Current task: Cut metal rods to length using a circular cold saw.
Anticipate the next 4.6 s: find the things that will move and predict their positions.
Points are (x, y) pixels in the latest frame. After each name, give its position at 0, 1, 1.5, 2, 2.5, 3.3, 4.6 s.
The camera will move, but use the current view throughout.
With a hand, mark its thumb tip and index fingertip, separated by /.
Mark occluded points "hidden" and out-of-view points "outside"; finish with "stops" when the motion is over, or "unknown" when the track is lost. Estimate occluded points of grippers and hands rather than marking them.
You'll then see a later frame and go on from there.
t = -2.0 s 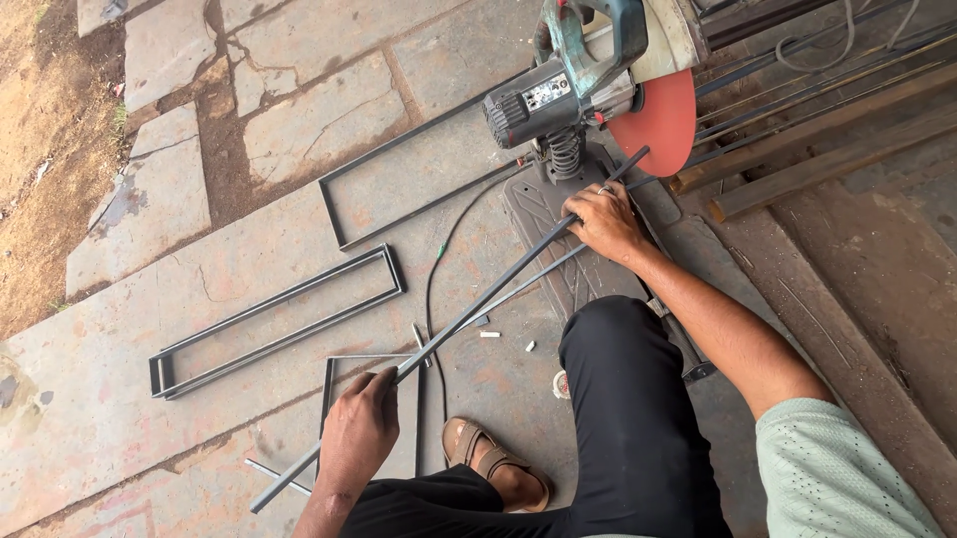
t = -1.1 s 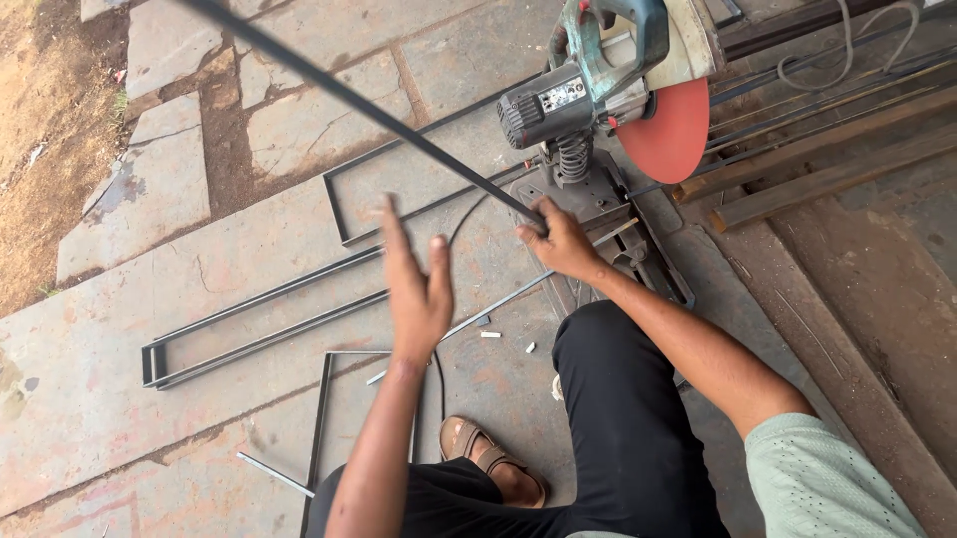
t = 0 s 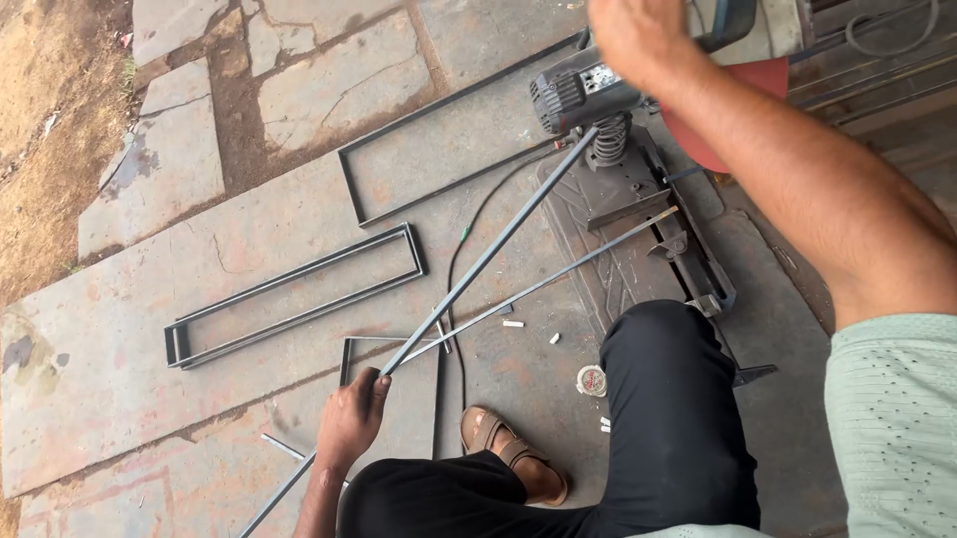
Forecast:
square steel rod: (426, 326) (480, 301) (471, 301) (464, 293) (458, 287) (461, 354) hidden
long steel stock bar: (765, 156) (765, 156) (765, 156) (765, 156) (765, 156) hidden (714, 236)
left hand: (386, 377)/(378, 386) (412, 377)/(405, 385) (406, 376)/(403, 377) (394, 369)/(391, 346) (376, 356)/(371, 347) (385, 470)/(370, 490) (472, 359)/(466, 341)

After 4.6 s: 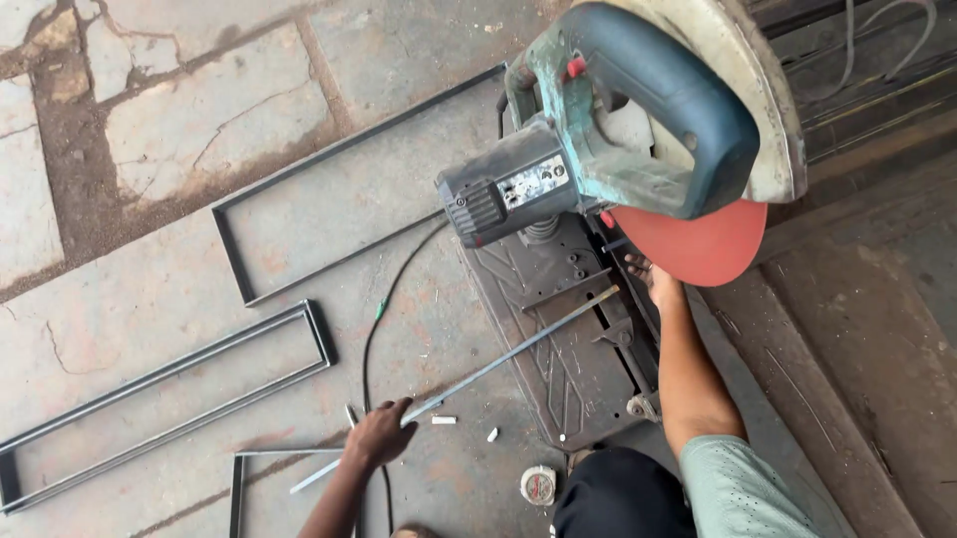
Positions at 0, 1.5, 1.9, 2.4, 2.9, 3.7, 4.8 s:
square steel rod: (464, 383) (460, 352) (490, 353) (490, 359) (490, 357) (490, 356) (428, 332)
long steel stock bar: (646, 266) (608, 283) (639, 285) (652, 290) (651, 290) (645, 283) (652, 240)
left hand: (413, 426)/(406, 404) (425, 369)/(429, 367) (454, 370)/(464, 367) (456, 368)/(462, 367) (465, 368)/(467, 374) (471, 371)/(470, 368) (424, 368)/(409, 376)
right hand: (654, 247)/(650, 243) (558, 313)/(553, 303) (596, 314)/(597, 307) (603, 320)/(605, 312) (607, 318)/(609, 308) (591, 320)/(594, 310) unknown

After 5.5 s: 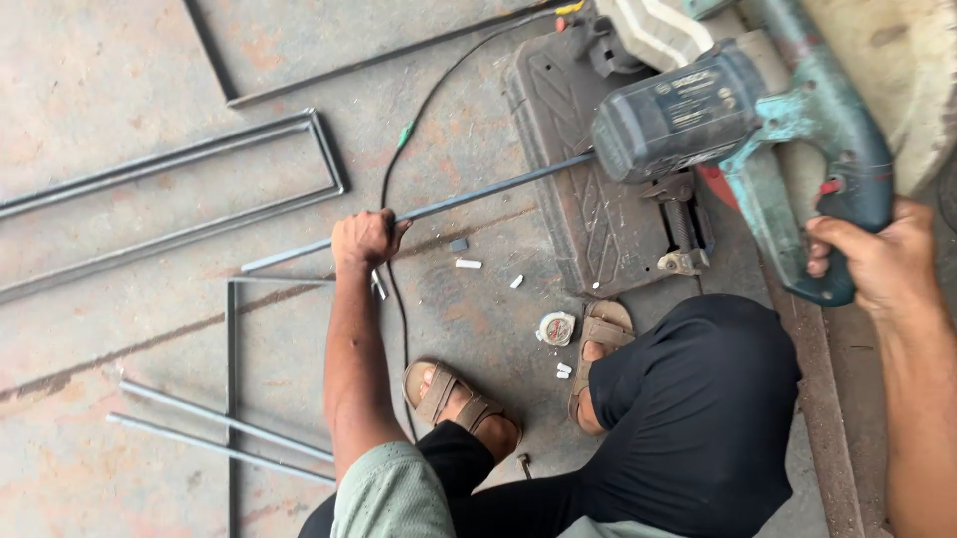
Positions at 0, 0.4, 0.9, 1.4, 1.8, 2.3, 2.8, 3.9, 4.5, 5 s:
square steel rod: (441, 206) (429, 206) (430, 204) (430, 210) (422, 206) (418, 204) (412, 206) (413, 198) (399, 242) (491, 284)
square steel rod: hidden hidden hidden hidden hidden hidden hidden hidden (402, 234) (496, 267)
Bosch chop saw head with red disc: (792, 112) (764, 110) (751, 114) (727, 124) (730, 128) (722, 142) (725, 140) (724, 150) (828, 141) (841, 130)
left hand: (410, 221)/(388, 228) (410, 218)/(387, 224) (405, 218)/(380, 226) (399, 226)/(377, 230) (399, 221)/(377, 224) (391, 221)/(370, 222) (387, 220)/(366, 224) (373, 209)/(356, 196) (352, 262)/(346, 254) (422, 342)/(410, 341)
right hand: (807, 221)/(815, 212) (787, 217)/(797, 213) (773, 236)/(780, 227) (741, 252)/(745, 235) (736, 251)/(743, 232) (730, 255)/(736, 240) (730, 258)/(737, 236) (720, 272)/(725, 252) (785, 228)/(878, 155) unknown

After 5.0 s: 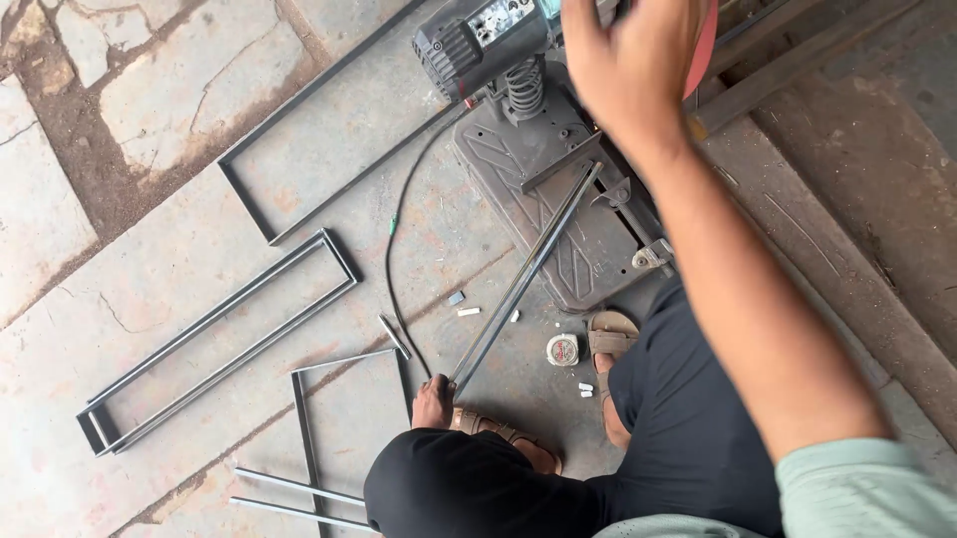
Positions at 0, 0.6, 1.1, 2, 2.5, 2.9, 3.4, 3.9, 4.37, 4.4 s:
square steel rod: (501, 314) (496, 342) stops
square steel rod: (505, 299) (506, 271) (509, 273) (444, 298) (378, 330) (179, 181) (471, 271) (485, 300) (471, 308) (472, 308)
left hand: (454, 383)/(445, 385) (448, 410)/(441, 384) (454, 418)/(452, 383) (382, 399)/(377, 383) (318, 400)/(321, 379) (310, 398)/(241, 370) (429, 433)/(438, 435) (418, 432)/(420, 429) (414, 431)/(412, 407) (414, 431)/(411, 407)

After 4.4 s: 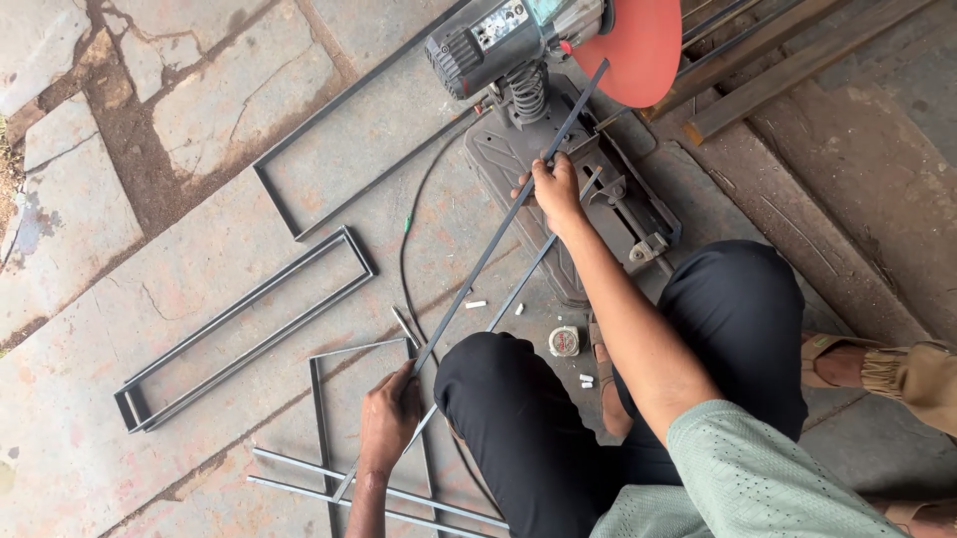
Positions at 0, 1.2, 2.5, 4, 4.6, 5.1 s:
square steel rod: (476, 273) (442, 291) (452, 309) (460, 279) (465, 278) (409, 352)
left hand: (415, 380)/(414, 360) (367, 372)/(376, 355) (408, 399)/(401, 395) (410, 370)/(407, 357) (422, 381)/(417, 360) (426, 450)/(419, 465)
right hand: (534, 159)/(534, 158) (543, 163)/(528, 157) (483, 6)/outside (540, 175)/(533, 165) (539, 172)/(534, 163) (472, 250)/(460, 239)

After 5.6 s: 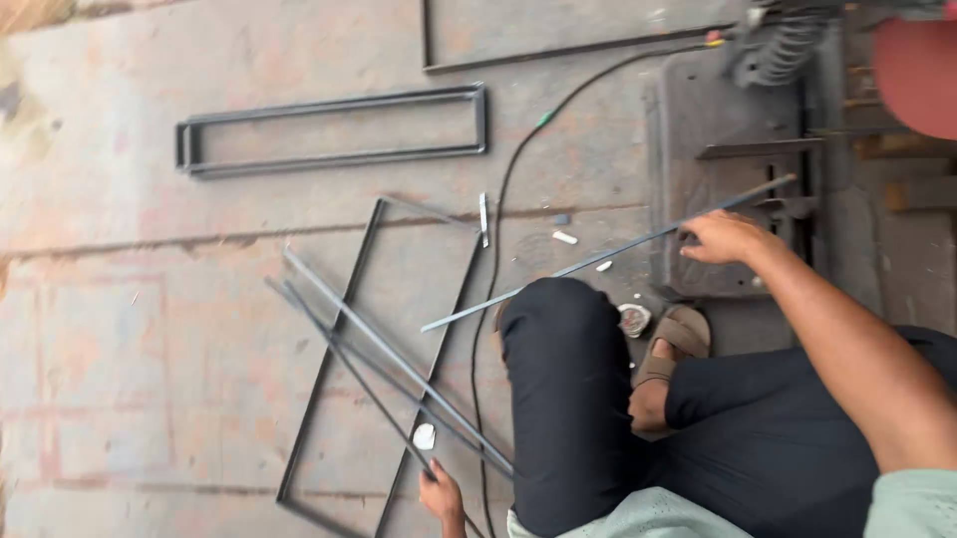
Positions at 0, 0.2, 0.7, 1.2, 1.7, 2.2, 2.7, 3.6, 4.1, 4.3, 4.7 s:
square steel rod: (610, 253) (594, 283) (657, 297) (630, 266) (592, 222) (692, 226) (682, 240) (680, 248) (641, 232) (625, 223) (609, 228)
long steel stock bar: outside outside (952, 197) outside outside (725, 169) (721, 189) (759, 180) (885, 153) (888, 141) (870, 162)
square steel rod: (381, 407) (366, 375) (371, 368) (377, 361) (383, 353) (383, 353) (383, 353) (383, 353) hidden hidden hidden
Bosch chop saw head with red disc: (920, 60) (920, 60) (920, 60) (920, 60) (920, 60) (920, 60) (920, 60) (920, 60) outside outside outside
left hand: (431, 453)/(430, 463) (447, 404)/(425, 396) (584, 327)/(577, 320) unknown
right hand: (683, 253)/(684, 230) (761, 247)/(769, 239) (910, 195)/(905, 193) (836, 209)/(821, 212) (659, 223)/(666, 195) (790, 227)/(789, 218) (807, 247)/(809, 238) (789, 243)/(802, 235) outside unknown

